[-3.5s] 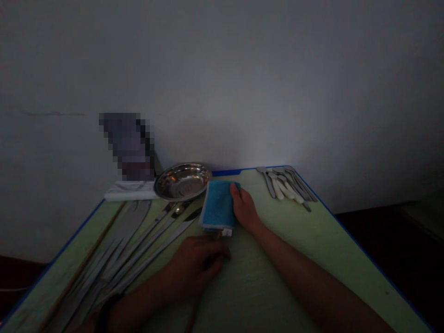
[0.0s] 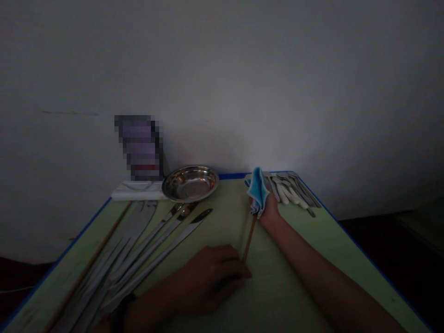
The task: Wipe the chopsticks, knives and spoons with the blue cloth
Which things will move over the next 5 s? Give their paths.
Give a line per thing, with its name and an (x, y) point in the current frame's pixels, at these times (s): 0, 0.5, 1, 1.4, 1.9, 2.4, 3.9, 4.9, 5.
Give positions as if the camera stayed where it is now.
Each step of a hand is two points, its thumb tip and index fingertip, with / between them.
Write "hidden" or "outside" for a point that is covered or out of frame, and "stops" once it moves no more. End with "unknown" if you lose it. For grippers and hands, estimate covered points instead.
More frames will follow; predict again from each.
blue cloth: (257, 191) (233, 206) (228, 212) (258, 189) (236, 193) (231, 204) (281, 173) (242, 243) (242, 243)
wooden chopstick: (250, 235) (242, 214) (240, 211) (250, 233) (240, 210) (240, 210) (256, 220) (239, 200) (243, 197)
left hand: (239, 283)/(250, 283) (233, 248)/(232, 248) (232, 256)/(228, 268) (230, 280)/(225, 287) (231, 237)/(231, 256) (228, 237)/(229, 257) (236, 254)/(227, 273) (225, 228)/(223, 247) (228, 232)/(225, 251)
right hand: (263, 180)/(257, 186) (246, 191)/(236, 196) (244, 190)/(234, 198) (269, 182)/(262, 181) (254, 182)/(245, 186) (249, 189)/(238, 196) (289, 167)/(281, 166) (239, 210)/(229, 198) (242, 190)/(236, 193)

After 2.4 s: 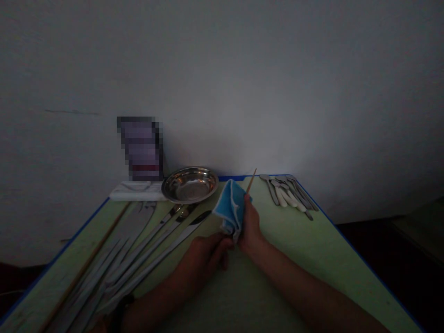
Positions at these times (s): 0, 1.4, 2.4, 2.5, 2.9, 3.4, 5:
blue cloth: (232, 207) (281, 177) (243, 245) (243, 245) (243, 245) (243, 245) (233, 268)
wooden chopstick: (241, 213) (257, 224) (241, 203) (244, 200) (272, 198) (278, 207) (281, 207)
wooden chopstick: (94, 258) (94, 258) (94, 258) (94, 258) (94, 258) (94, 258) (30, 326)
left hand: (228, 240)/(228, 260) (236, 257)/(227, 277) (226, 231)/(223, 250) (228, 235)/(225, 254) (236, 250)/(229, 266) (236, 251)/(228, 267) (93, 263)/(63, 279)
right hand: (249, 193)/(238, 199) (288, 171)/(280, 170) (239, 213)/(230, 201) (243, 194)/(237, 196) (263, 194)/(268, 199) (275, 198)/(272, 195) (212, 245)/(222, 237)

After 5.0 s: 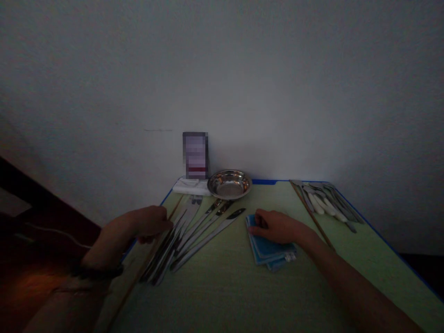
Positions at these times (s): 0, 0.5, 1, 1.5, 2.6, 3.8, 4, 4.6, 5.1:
blue cloth: (269, 248) (267, 231) (295, 214) (284, 212) (285, 220) (292, 212) (287, 213) (295, 211) (283, 204)
wooden chopstick: (151, 252) (231, 257) (259, 232) (259, 225) (259, 243) (279, 232) (285, 228) (285, 230) (279, 224)
left hand: (174, 227)/(161, 232) (247, 218)/(243, 226) (264, 215)/(263, 223) (261, 212)/(261, 221) (269, 223)/(266, 237) (275, 242)/(272, 255) (276, 242)/(271, 255) (275, 245)/(269, 253) (273, 234)/(268, 243)
right hand: (250, 231)/(257, 227) (266, 235)/(265, 230) (301, 212)/(301, 210) (298, 206)/(295, 194) (293, 207)/(278, 208) (297, 204)/(294, 202) (294, 204)/(289, 202) (300, 203)/(295, 201) (286, 194)/(280, 194)

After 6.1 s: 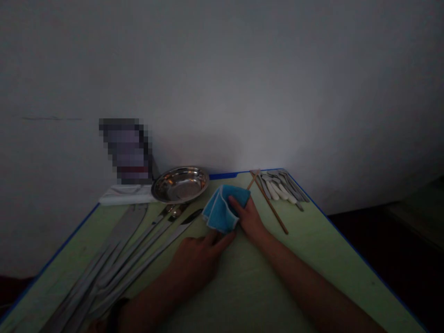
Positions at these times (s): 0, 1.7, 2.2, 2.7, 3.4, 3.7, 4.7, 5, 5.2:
blue cloth: (223, 208) hidden (246, 202) (252, 198) (227, 201) stops
wooden chopstick: (230, 223) (241, 232) (237, 224) (243, 225) (234, 206) (233, 200) (234, 198) (235, 197) (237, 191)
left hand: (211, 252)/(234, 233) (221, 275)/(228, 281) (220, 251)/(229, 256) (218, 273)/(232, 272) (223, 237)/(219, 251) (221, 233)/(219, 247) (222, 233)/(221, 249) (221, 231)/(219, 248) (221, 229)/(217, 251)

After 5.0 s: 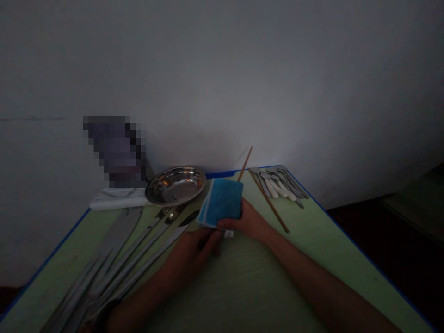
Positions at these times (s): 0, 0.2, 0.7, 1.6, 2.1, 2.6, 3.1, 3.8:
blue cloth: (222, 203) (222, 202) (229, 195) (225, 206) (234, 199) stops
wooden chopstick: (232, 197) (235, 192) (230, 217) (222, 233) (223, 243) (224, 248) (222, 251) (222, 252)
left hand: (219, 234)/(218, 252) (219, 232)/(215, 256) (222, 254)/(208, 272) (222, 244)/(215, 259) (223, 259)/(211, 269) (220, 266)/(209, 275) (219, 265)/(208, 274) (215, 271)/(206, 280)
right hand: (219, 226)/(222, 196) (217, 227)/(218, 209) (231, 199)/(227, 199) (233, 199)/(229, 195) (246, 187)/(241, 186) stops

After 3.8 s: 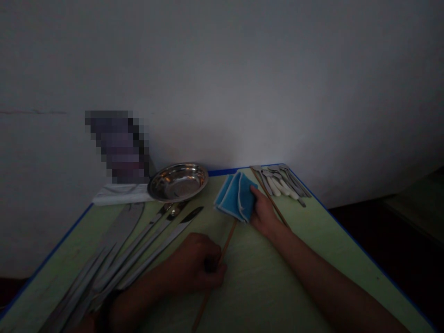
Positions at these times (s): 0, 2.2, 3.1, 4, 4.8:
blue cloth: (237, 196) (240, 209) (241, 212) (233, 201) (233, 208)
left hand: (218, 268)/(208, 276) (217, 264)/(211, 273) (217, 265)/(210, 273) (224, 254)/(212, 267) (224, 255)/(213, 267)
right hand: (248, 187)/(244, 186) (251, 190)/(249, 195) (252, 187)/(245, 191) (240, 190)/(241, 188) (245, 186)/(240, 187)

